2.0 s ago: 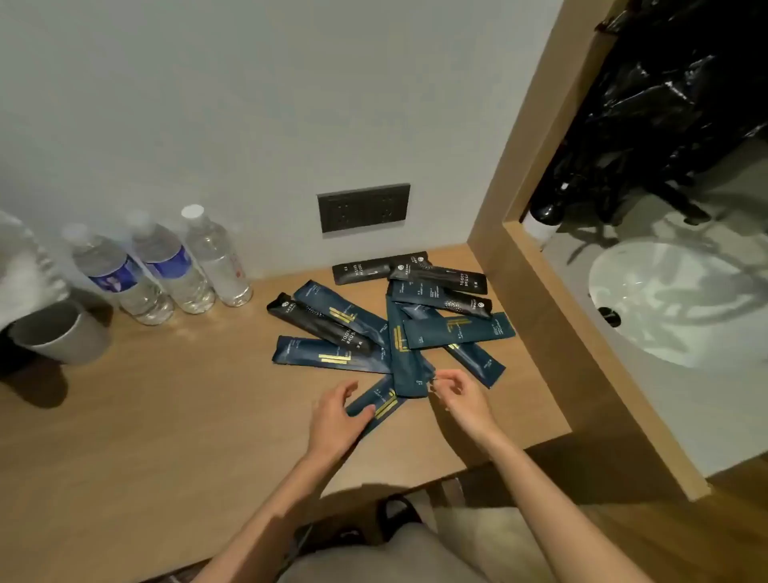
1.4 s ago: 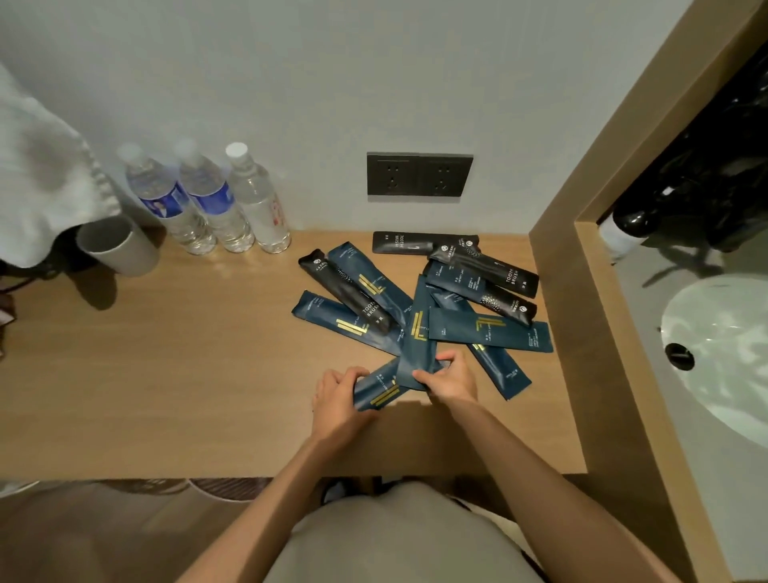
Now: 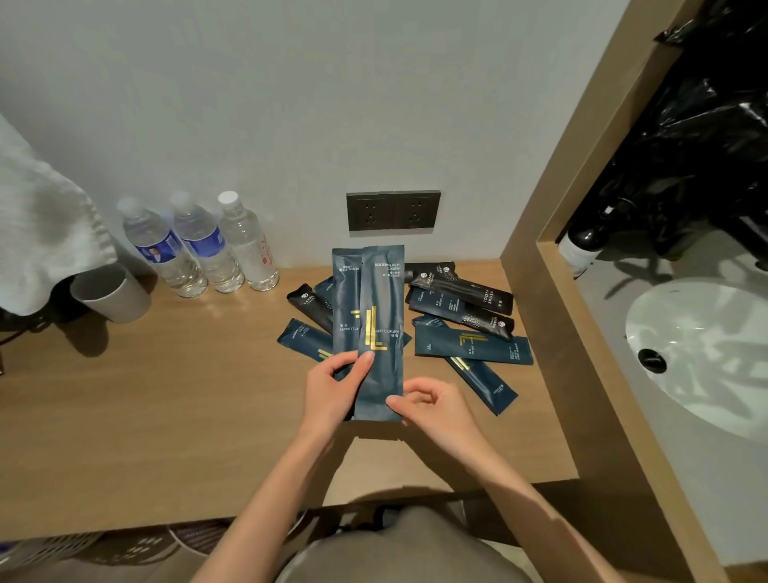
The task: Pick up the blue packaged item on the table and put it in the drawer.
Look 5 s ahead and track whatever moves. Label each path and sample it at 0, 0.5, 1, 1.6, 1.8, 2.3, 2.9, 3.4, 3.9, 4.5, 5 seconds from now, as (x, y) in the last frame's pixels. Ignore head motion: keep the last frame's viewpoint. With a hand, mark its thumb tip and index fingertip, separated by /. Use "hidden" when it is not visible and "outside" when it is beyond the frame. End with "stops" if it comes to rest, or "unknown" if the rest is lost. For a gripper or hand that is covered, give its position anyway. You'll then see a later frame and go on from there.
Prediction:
blue packet with gold logo: (348, 325) (337, 326) (348, 331) (333, 354) (344, 399) (566, 561) outside outside outside outside outside
blue packet with gold logo: (380, 332) (367, 332) (378, 340) (370, 361) (386, 416) outside outside outside outside outside outside
blue packet with gold logo: (473, 345) (469, 342) (471, 343) (484, 339) (518, 409) outside outside outside outside outside outside
left hand: (370, 353)/(371, 355) (354, 354)/(357, 359) (367, 356)/(371, 364) (359, 378)/(365, 386) (372, 434)/(378, 446) outside outside outside outside outside outside
right hand: (389, 397)/(388, 395) (475, 355)/(468, 325) (467, 352)/(472, 332) (490, 336)/(494, 326) (525, 398)/(531, 390) outside outside outside outside outside outside

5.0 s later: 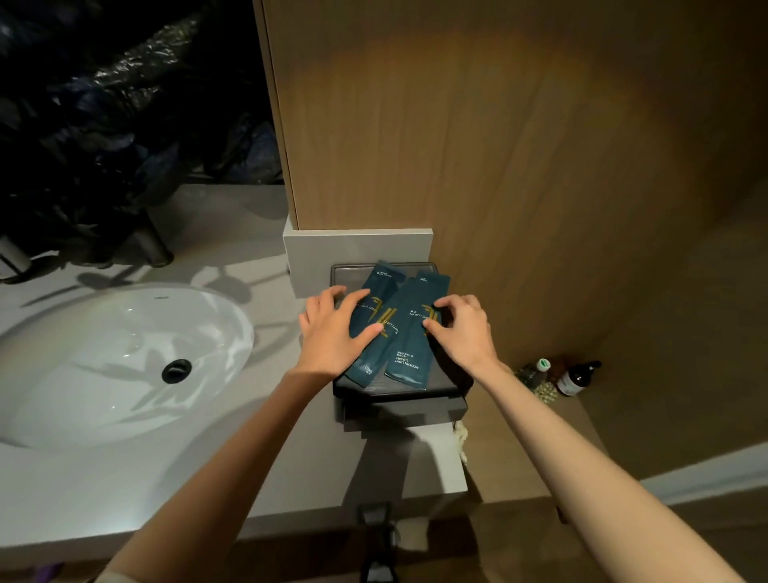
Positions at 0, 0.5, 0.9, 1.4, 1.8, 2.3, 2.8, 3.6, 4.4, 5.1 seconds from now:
blue packet with gold logo: (383, 331) (380, 335) (380, 335) (380, 335) (380, 335) (380, 335) (380, 335) (388, 330) (389, 318) (340, 315)
blue packet with gold logo: (418, 327) (419, 325) (419, 325) (419, 325) (419, 325) (419, 325) (419, 325) (419, 325) (430, 313) (462, 308)
gray box drawer: (403, 410) (403, 410) (397, 411) (398, 412) (408, 441) (417, 476) (421, 484) stops
left hand: (381, 322)/(366, 289) (329, 408)/(310, 399) (366, 399)/(345, 410) (368, 412)/(344, 419) (371, 468)/(351, 457) (377, 541)/(352, 508) (382, 579)/(356, 530) (373, 336)/(353, 314) (380, 347)/(357, 334) (325, 350)/(335, 310)
right hand: (424, 322)/(433, 307) (428, 411)/(423, 379) (427, 415)/(419, 381) (432, 408)/(417, 381) (434, 405)/(417, 382) (435, 405)/(417, 380) (433, 404)/(417, 380) (408, 362)/(399, 335) (404, 348)/(416, 322) (482, 336)/(497, 309)

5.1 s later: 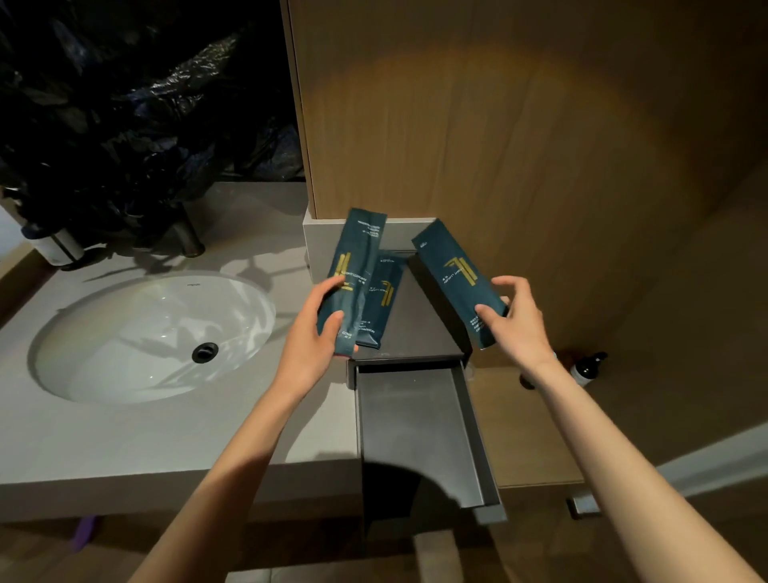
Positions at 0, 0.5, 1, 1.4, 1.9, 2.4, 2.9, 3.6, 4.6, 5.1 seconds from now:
blue packet with gold logo: (352, 280) (395, 263) (401, 337) (375, 320) (310, 367) (304, 383) (315, 381) (370, 391) (413, 431) (405, 433)
blue packet with gold logo: (460, 280) (443, 363) (419, 370) (419, 363) (427, 453) (384, 434) (382, 438) (374, 440) stops
left hand: (339, 312)/(347, 278) (353, 326)/(367, 304) (410, 384)/(413, 388) (368, 368)/(379, 360) (313, 417)/(298, 379) (306, 427)/(287, 391) (314, 423)/(298, 388) (370, 432)/(346, 392) (390, 443)/(354, 398) (385, 445)/(356, 400)
right hand: (477, 304)/(491, 282) (474, 349)/(487, 339) (443, 316)/(456, 291) (443, 354)/(426, 350) (428, 428)/(413, 426) (394, 404)/(391, 403) (404, 482)/(387, 408) (403, 383)/(404, 362) (428, 412)/(420, 399) (414, 422)/(409, 395)

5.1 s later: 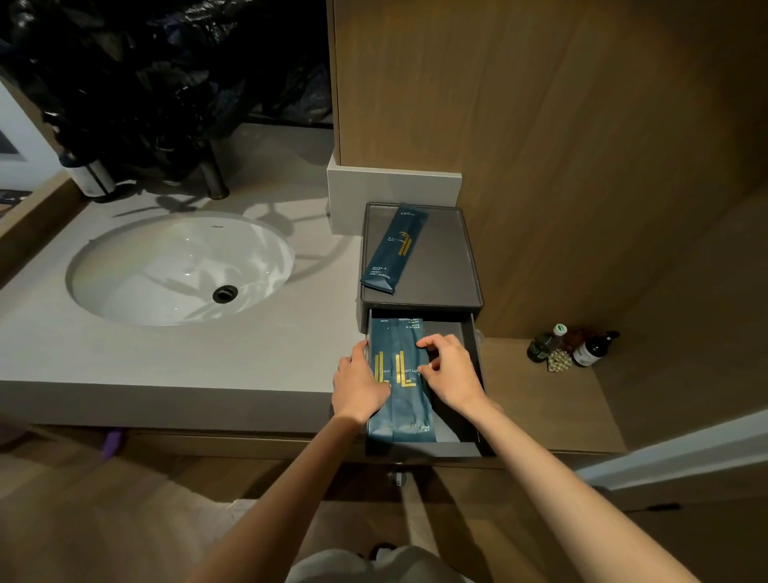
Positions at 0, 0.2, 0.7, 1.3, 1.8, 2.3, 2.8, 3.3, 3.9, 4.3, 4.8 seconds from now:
blue packet with gold logo: (396, 249) (396, 249) (396, 249) (396, 249) (396, 249) (391, 239) (400, 281) (429, 351) (459, 390) (430, 376) (425, 377)
left hand: (391, 384)/(367, 342) (391, 385)/(368, 341) (392, 383)/(368, 342) (373, 283)/(350, 259) (403, 272)/(377, 238) (382, 264)/(369, 254) (377, 297)/(374, 279) (385, 296)/(377, 276) (402, 351)/(401, 328) (413, 399)/(411, 358) (404, 402)/(406, 356)
right hand: (420, 366)/(418, 342) (413, 406)/(408, 339) (410, 434)/(401, 348) (429, 306)/(424, 277) (432, 297)/(427, 265) (433, 301)/(429, 261) (428, 283)/(424, 239) (444, 337)/(437, 333) (467, 374)/(466, 374) (449, 359)/(443, 352) (446, 378)/(439, 334)

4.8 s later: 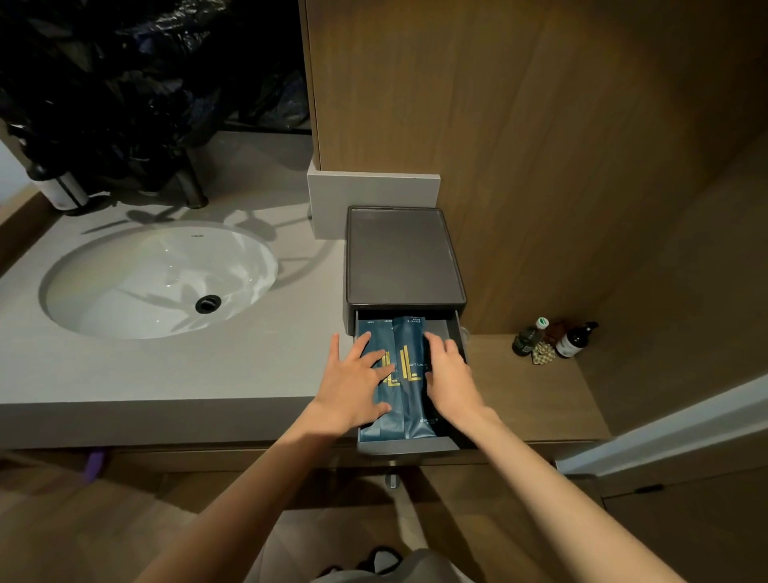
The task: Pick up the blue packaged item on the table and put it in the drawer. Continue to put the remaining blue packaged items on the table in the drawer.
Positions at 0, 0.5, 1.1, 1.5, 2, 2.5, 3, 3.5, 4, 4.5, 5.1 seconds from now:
left hand: (394, 401)/(394, 356) (394, 401)/(394, 354) (392, 379)/(392, 337) (266, 379)/(257, 347) outside outside outside outside outside outside outside
right hand: (434, 375)/(426, 332) (409, 411)/(401, 338) (404, 394)/(403, 334) (380, 368)/(369, 336) (109, 477)/(100, 451) outside outside outside outside outside outside

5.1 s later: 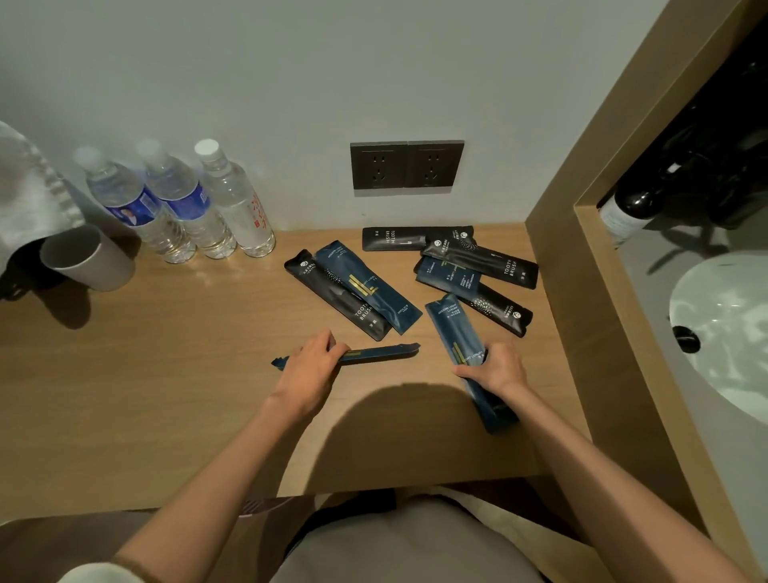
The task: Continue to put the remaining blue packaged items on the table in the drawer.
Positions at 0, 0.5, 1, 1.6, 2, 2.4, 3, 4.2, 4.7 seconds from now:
dark blue packet with gold logo: (348, 356) (453, 307) outside outside outside outside outside outside outside
dark blue packet with gold logo: (469, 362) (558, 369) outside outside outside outside outside outside outside
left hand: (327, 368)/(345, 343) (438, 340)/(459, 302) (701, 483)/outside outside outside outside outside outside outside
right hand: (449, 371)/(474, 358) (538, 359)/(543, 344) outside outside outside outside outside outside outside

